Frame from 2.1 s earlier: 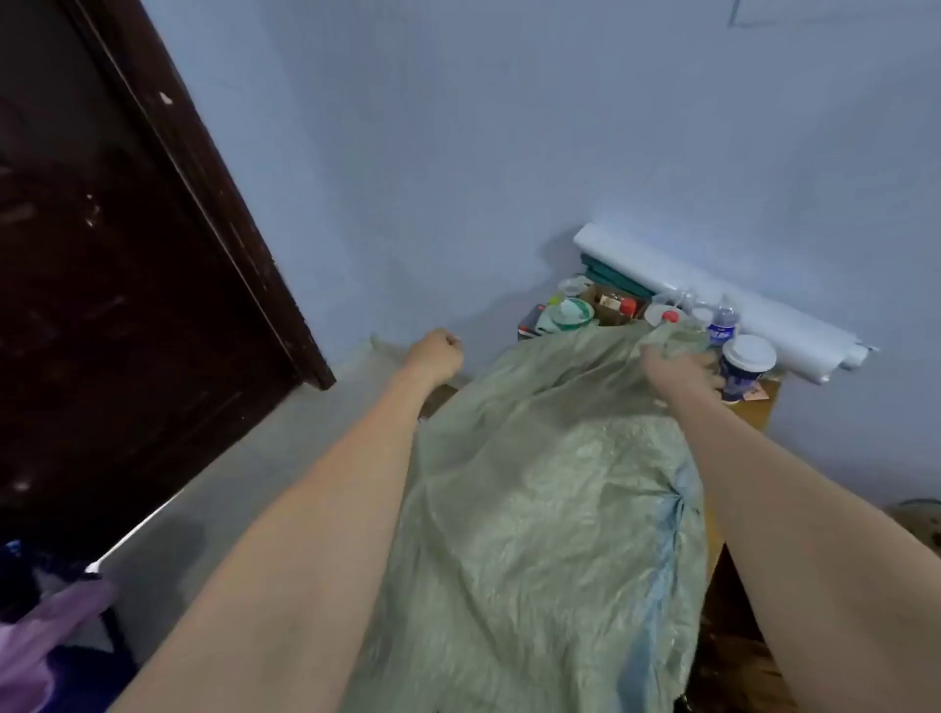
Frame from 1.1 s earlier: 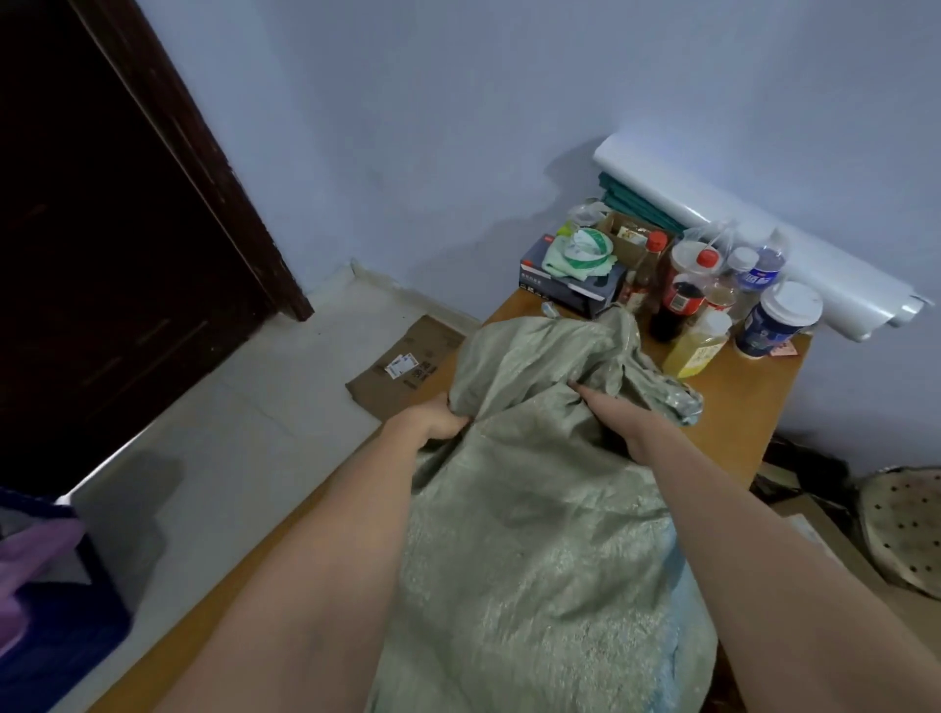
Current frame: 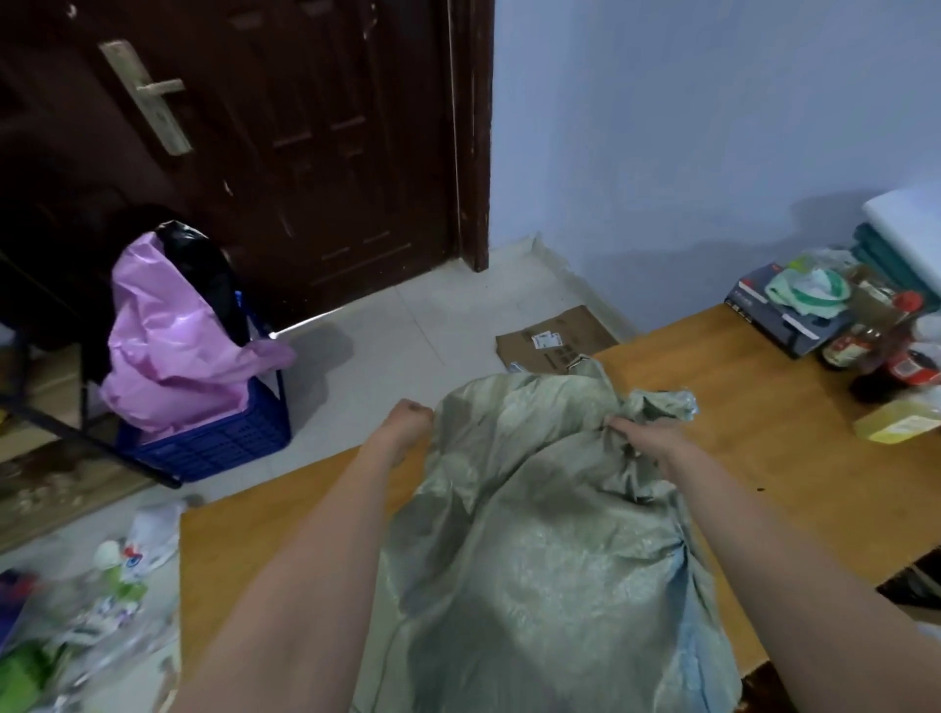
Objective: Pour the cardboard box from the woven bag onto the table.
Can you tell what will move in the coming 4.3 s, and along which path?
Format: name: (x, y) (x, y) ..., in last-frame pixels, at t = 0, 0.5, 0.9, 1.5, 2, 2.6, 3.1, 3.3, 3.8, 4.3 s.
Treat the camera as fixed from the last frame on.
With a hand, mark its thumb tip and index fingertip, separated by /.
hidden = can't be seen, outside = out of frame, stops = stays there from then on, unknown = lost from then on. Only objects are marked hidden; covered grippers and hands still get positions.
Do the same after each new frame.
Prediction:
green woven sack: (547, 551) (550, 520) (544, 511) (514, 518) (489, 566) (479, 550) (473, 556) (470, 571) (467, 558) (459, 581)
left hand: (430, 415)/(432, 423) (468, 379)/(433, 410) (486, 385)/(489, 421) (451, 412)/(459, 435) (374, 442)/(383, 447) (327, 360)/(346, 374) (367, 331)/(410, 368) (375, 354)/(409, 378) (338, 323)/(382, 361) (414, 381)/(435, 367)
right hand: (598, 417)/(621, 437) (591, 423)/(609, 433) (569, 429)/(586, 433) (536, 422)/(531, 420) (545, 431)/(529, 422) (549, 336)/(526, 338) (465, 323)/(463, 326) (446, 396)/(436, 374) (529, 361)/(521, 311) (398, 402)/(406, 339)

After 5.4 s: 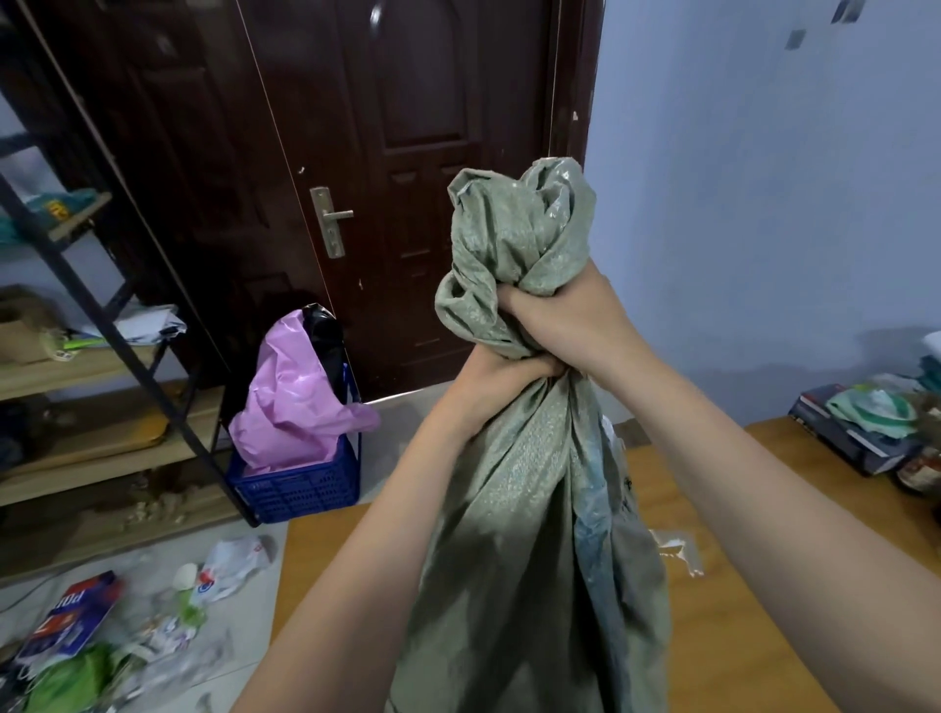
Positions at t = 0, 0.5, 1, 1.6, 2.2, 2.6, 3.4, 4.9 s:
green woven sack: (532, 485) (541, 484) (537, 523) (522, 527) (518, 509) (529, 513) (539, 517) (555, 473)
left hand: (555, 368)/(563, 342) (557, 378)/(563, 363) (564, 366)/(574, 355) (548, 383)/(559, 367) (566, 429)/(497, 335) (550, 427)/(526, 337) (566, 408)/(511, 338) (589, 377)/(538, 280)
right hand: (482, 284)/(492, 267) (502, 271)/(512, 264) (514, 302)/(516, 251) (512, 360)/(511, 366) (546, 350)/(539, 344) (536, 359)/(528, 344) (511, 358)/(522, 325) (549, 251)/(558, 237)

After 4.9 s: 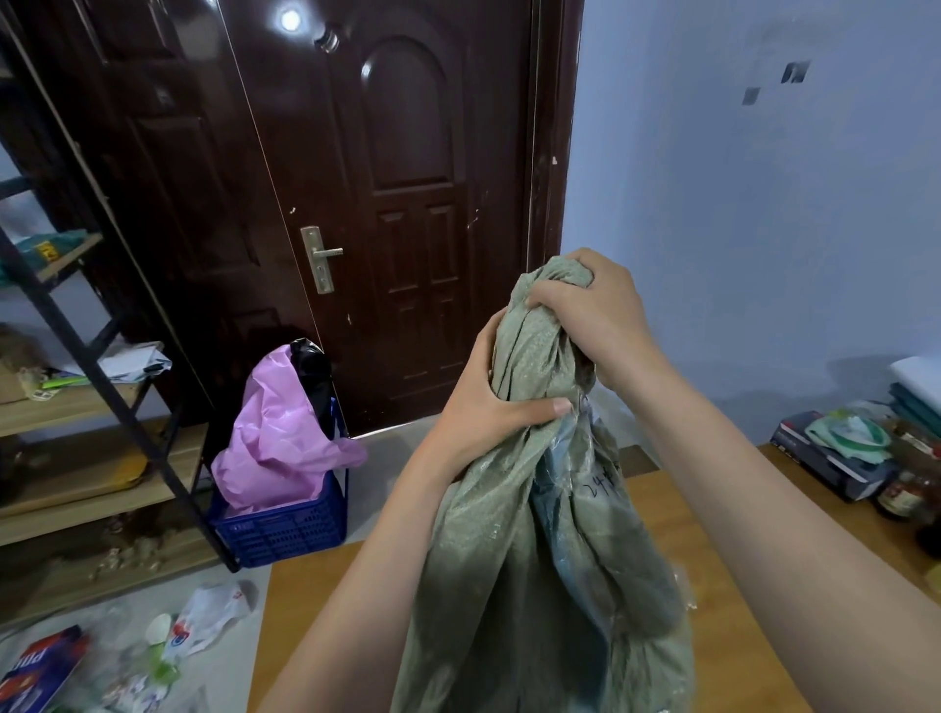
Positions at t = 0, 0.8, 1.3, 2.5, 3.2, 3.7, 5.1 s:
green woven sack: (541, 507) (531, 543) (532, 557) (538, 505) (542, 520) (543, 533) (524, 522)
left hand: (571, 412)/(520, 319) (552, 437)/(522, 386) (548, 444)/(526, 380) (569, 407)/(512, 292) (570, 457)/(500, 313) (563, 428)/(521, 344) (552, 459)/(487, 350)
right hand: (529, 293)/(537, 280) (558, 341)/(595, 319) (491, 416)/(506, 388) (519, 300)/(524, 305) (534, 313)/(525, 327) (546, 343)/(522, 363) (521, 376)/(524, 343)

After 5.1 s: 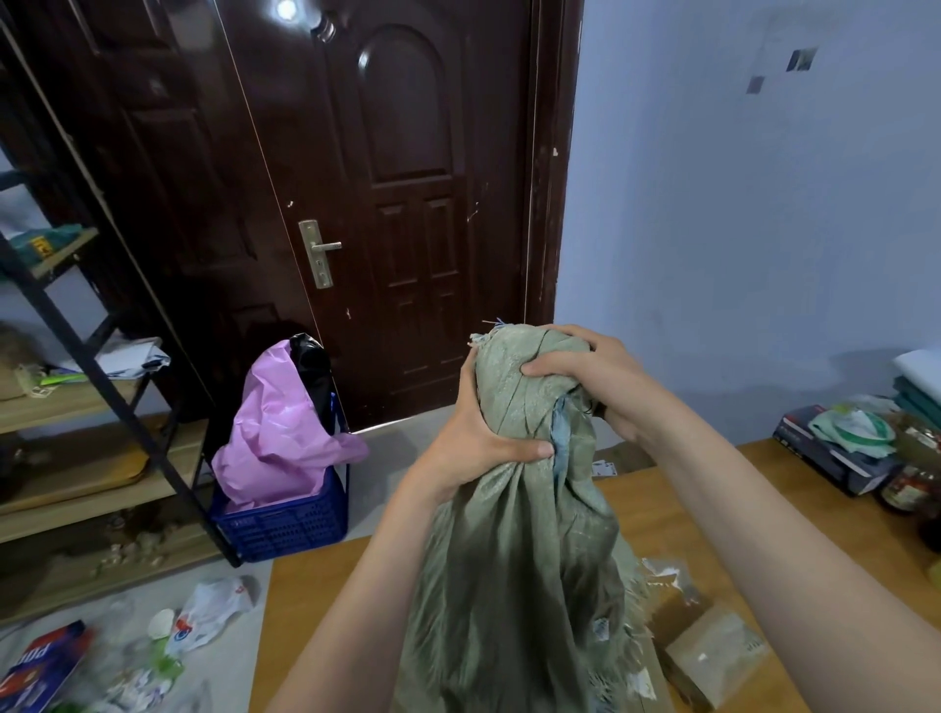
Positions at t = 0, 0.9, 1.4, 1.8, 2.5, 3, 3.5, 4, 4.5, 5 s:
green woven sack: (526, 522) (534, 481) (532, 482) (535, 468) (543, 465) (527, 475) (517, 488) (538, 468) (550, 443) (554, 426)
left hand: (555, 458)/(488, 347) (556, 418)/(494, 293) (562, 421)/(508, 301) (568, 391)/(505, 293) (559, 371)/(502, 291) (554, 370)/(485, 307) (539, 367)/(483, 312) (560, 439)/(493, 309) (565, 402)/(495, 283) (572, 389)/(491, 267)
right hand: (523, 373)/(525, 339) (554, 303)/(538, 310) (557, 299)/(538, 309) (560, 282)/(543, 299) (552, 268)/(532, 297) (546, 255)/(530, 254) (516, 384)/(523, 297) (549, 340)/(557, 283) (554, 308)/(560, 248) (557, 291)/(563, 230)

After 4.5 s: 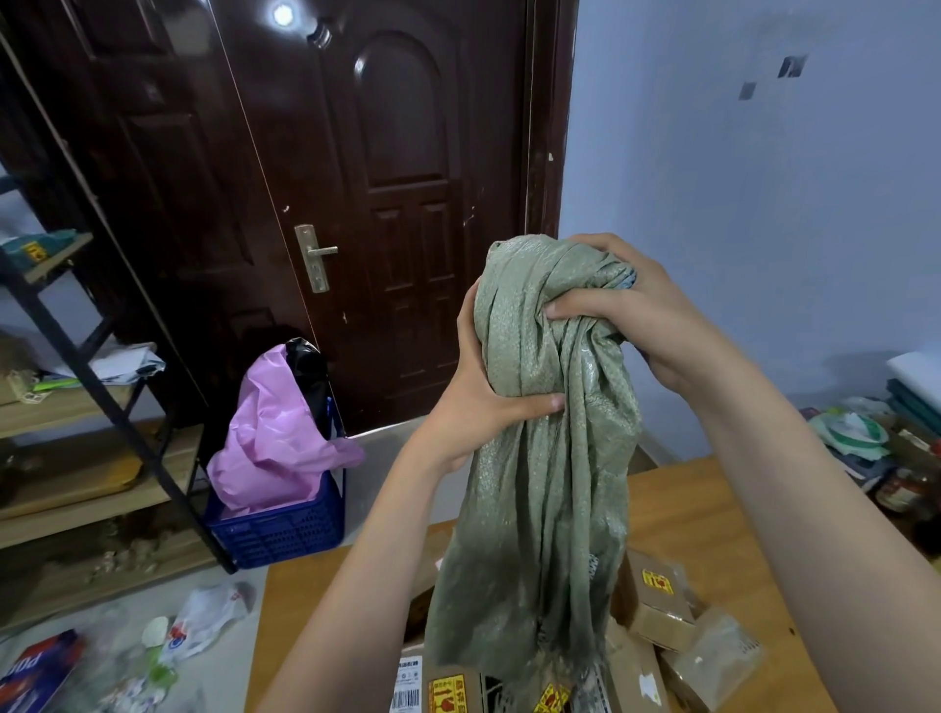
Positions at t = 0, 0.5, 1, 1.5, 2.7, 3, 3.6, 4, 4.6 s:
green woven sack: (544, 448) (548, 432) (532, 456) (537, 431) (537, 409) (518, 419) (498, 439) (518, 403) (520, 379)
left hand: (559, 408)/(489, 289) (566, 395)/(485, 273) (543, 407)/(472, 292) (546, 400)/(470, 276) (546, 355)/(479, 283) (529, 350)/(460, 302) (520, 356)/(472, 324) (543, 402)/(469, 298) (542, 349)/(468, 269)
right hand: (547, 314)/(553, 254) (550, 297)/(556, 236) (550, 303)/(553, 265) (560, 280)/(543, 277) (562, 265)/(525, 291) (578, 256)/(558, 295) (510, 375)/(520, 291) (532, 324)/(548, 280) (542, 274)/(537, 261)

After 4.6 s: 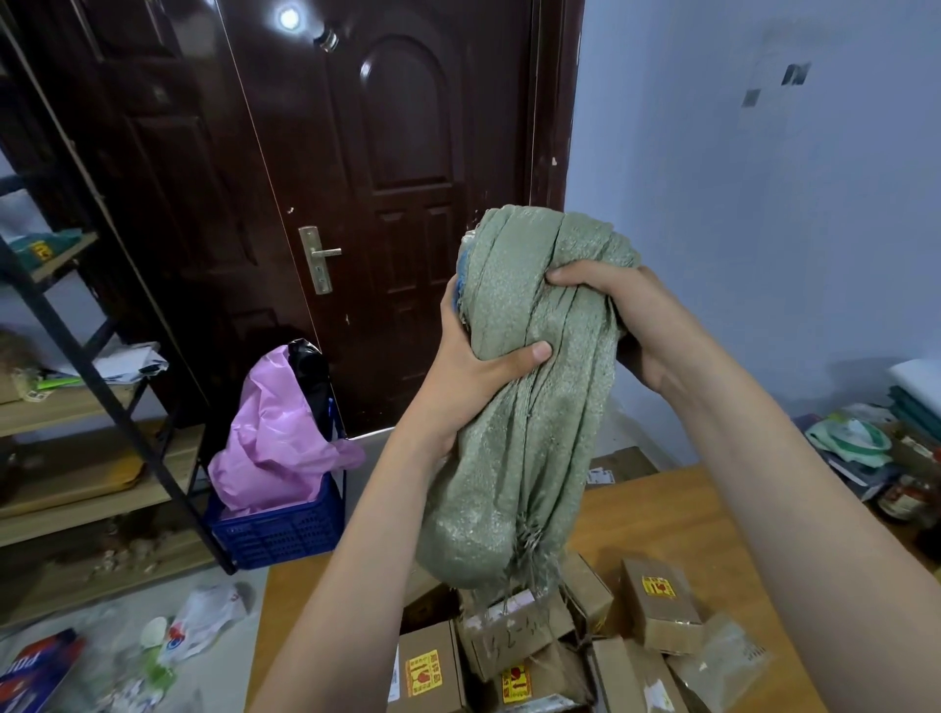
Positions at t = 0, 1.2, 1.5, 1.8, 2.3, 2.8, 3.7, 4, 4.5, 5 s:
green woven sack: (526, 382) (522, 407) (510, 402) (506, 405) (523, 383) (537, 377) (533, 365) (527, 382) (551, 370) (654, 360)
left hand: (549, 352)/(475, 272) (532, 387)/(459, 302) (522, 376)/(446, 302) (512, 362)/(450, 318) (528, 390)/(437, 308) (530, 400)/(484, 330) (534, 361)/(464, 306) (541, 383)/(465, 323) (584, 381)/(513, 325) (678, 390)/(614, 311)
right hand: (550, 278)/(544, 265) (551, 311)/(529, 337) (590, 284)/(582, 310) (506, 387)/(530, 297) (540, 359)/(554, 304) (551, 343)/(556, 304) (565, 325)/(543, 345) (564, 332)/(599, 297) (569, 423)/(588, 316) (666, 392)/(694, 325)

